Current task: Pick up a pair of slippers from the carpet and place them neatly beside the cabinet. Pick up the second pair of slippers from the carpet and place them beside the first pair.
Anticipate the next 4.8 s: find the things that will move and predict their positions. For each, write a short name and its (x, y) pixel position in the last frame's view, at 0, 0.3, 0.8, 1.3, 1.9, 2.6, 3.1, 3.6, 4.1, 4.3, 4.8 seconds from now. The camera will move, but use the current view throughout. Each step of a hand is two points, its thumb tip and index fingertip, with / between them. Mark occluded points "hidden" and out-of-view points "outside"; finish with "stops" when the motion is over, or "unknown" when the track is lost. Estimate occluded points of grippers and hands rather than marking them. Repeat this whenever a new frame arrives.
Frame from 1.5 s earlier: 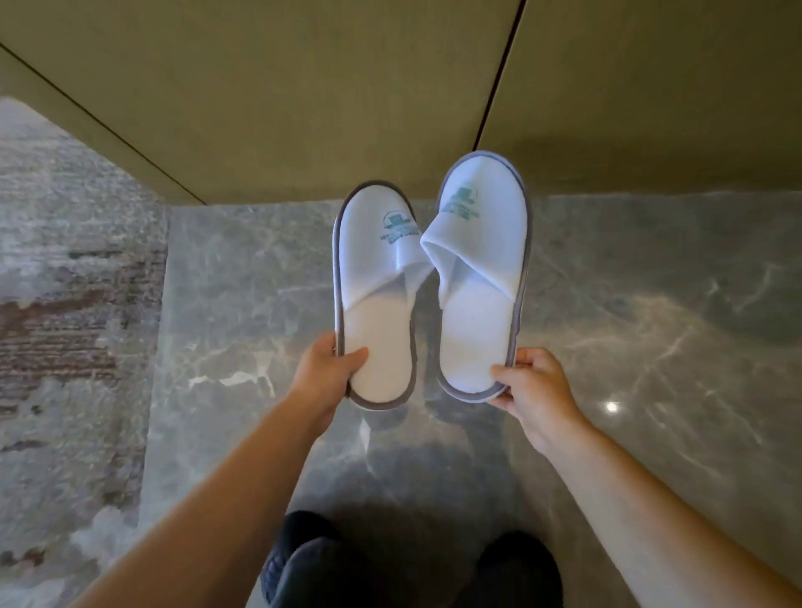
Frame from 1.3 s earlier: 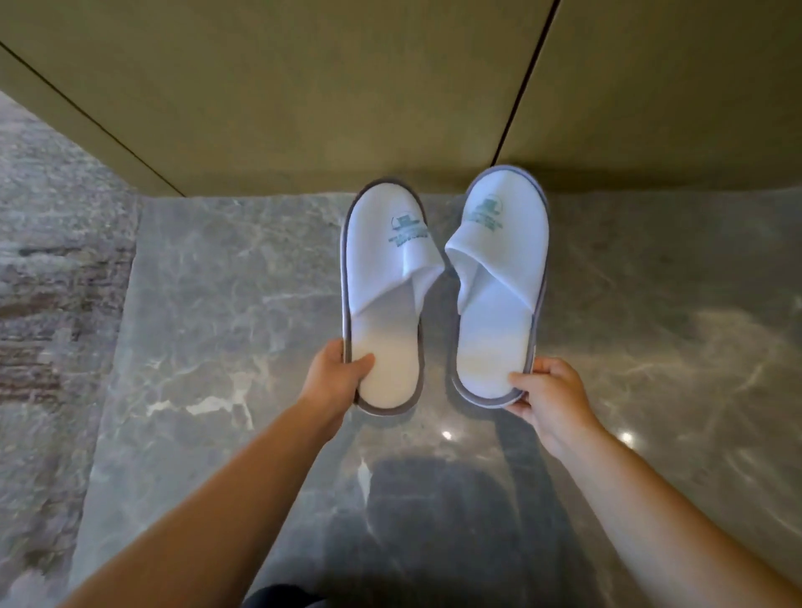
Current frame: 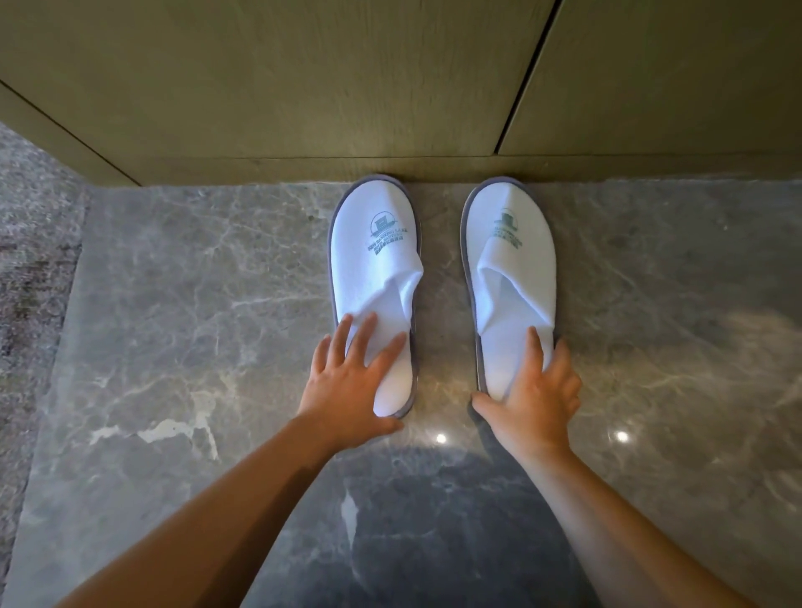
white slipper with gray trim: (511, 292) (505, 292) (501, 292) (419, 309) stops
left hand: (405, 417)/(401, 327) (406, 419)/(398, 323) (405, 420)/(394, 320) (315, 426)/(304, 370) unknown
right hand: (472, 393)/(528, 326) (464, 387)/(517, 322) (459, 386)/(513, 324) (479, 376)/(489, 352) unknown

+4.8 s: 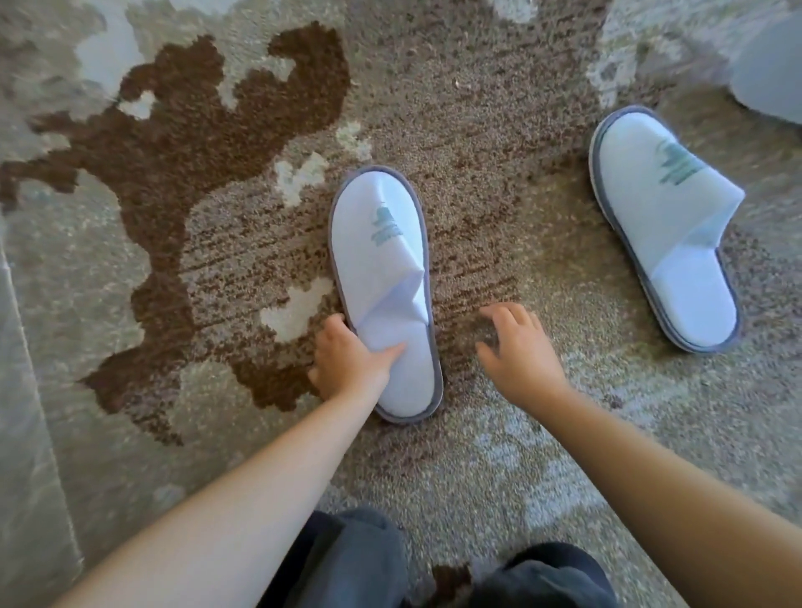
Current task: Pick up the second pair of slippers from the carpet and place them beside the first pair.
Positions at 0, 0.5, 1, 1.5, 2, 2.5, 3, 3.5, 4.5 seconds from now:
white slipper with gray trim: (386, 292) (458, 262) (514, 251) outside hidden hidden hidden hidden hidden
white slipper with gray trim: (668, 226) (668, 226) (650, 231) outside hidden hidden hidden hidden hidden
left hand: (403, 339)/(342, 319) (453, 292)/(419, 276) (510, 275)/(480, 259) unknown
right hand: (476, 335)/(481, 301) (601, 305)/(621, 280) (654, 302)/(710, 298) outside unknown

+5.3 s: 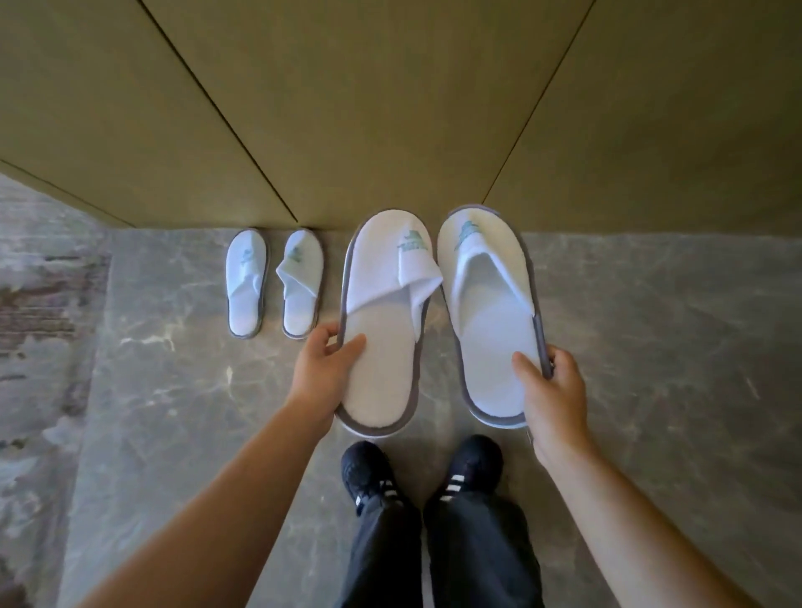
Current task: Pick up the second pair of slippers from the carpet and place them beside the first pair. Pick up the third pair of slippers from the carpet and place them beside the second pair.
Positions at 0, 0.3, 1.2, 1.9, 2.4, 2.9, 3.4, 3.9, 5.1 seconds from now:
white slipper with gray trim: (387, 320) (392, 305) (391, 294) (368, 289) (363, 287) (361, 284) (362, 285) (362, 286) hidden
white slipper with gray trim: (493, 315) (454, 298) (450, 285) (429, 285) (428, 284) (416, 284) (417, 281) (415, 283) hidden
left hand: (359, 332)/(356, 329) (374, 322)/(374, 317) (407, 348)/(403, 309) (383, 334)/(378, 306) (377, 332)/(371, 305) stops
right hand: (514, 352)/(525, 347) (462, 323)/(471, 319) (427, 326)/(439, 301) (414, 337)/(429, 306) (410, 335)/(426, 305) (401, 333)/(418, 303) (400, 328)/(418, 301) (399, 320)/(418, 299) unknown

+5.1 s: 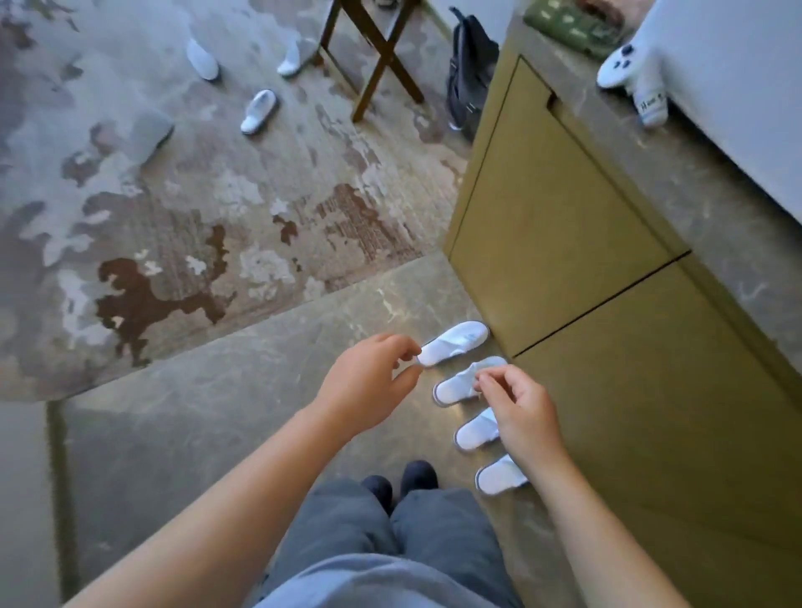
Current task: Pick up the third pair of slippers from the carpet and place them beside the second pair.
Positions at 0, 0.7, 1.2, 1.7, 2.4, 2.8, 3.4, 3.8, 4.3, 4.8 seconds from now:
white slipper with gray trim: (259, 112) (259, 112) (259, 112) (259, 112) (259, 112) (259, 112) (253, 103) (226, 60) (243, 63) (250, 69)
left hand: (418, 356)/(420, 341) (164, 181)/(169, 182) (111, 1)/(119, 8) outside (159, 32)/(162, 38) (228, 117)/(228, 120) (235, 104)/(233, 108) (220, 63)/(221, 64) (242, 66)/(238, 66) (248, 74)/(244, 73)
right hand: (477, 371)/(472, 383) (215, 123)/(204, 122) (217, 20)/(206, 15) outside (210, 40)/(219, 41) (260, 120)/(276, 118) (254, 107)/(255, 103) (234, 61)/(237, 61) (278, 70)/(288, 73) (286, 74)/(291, 75)

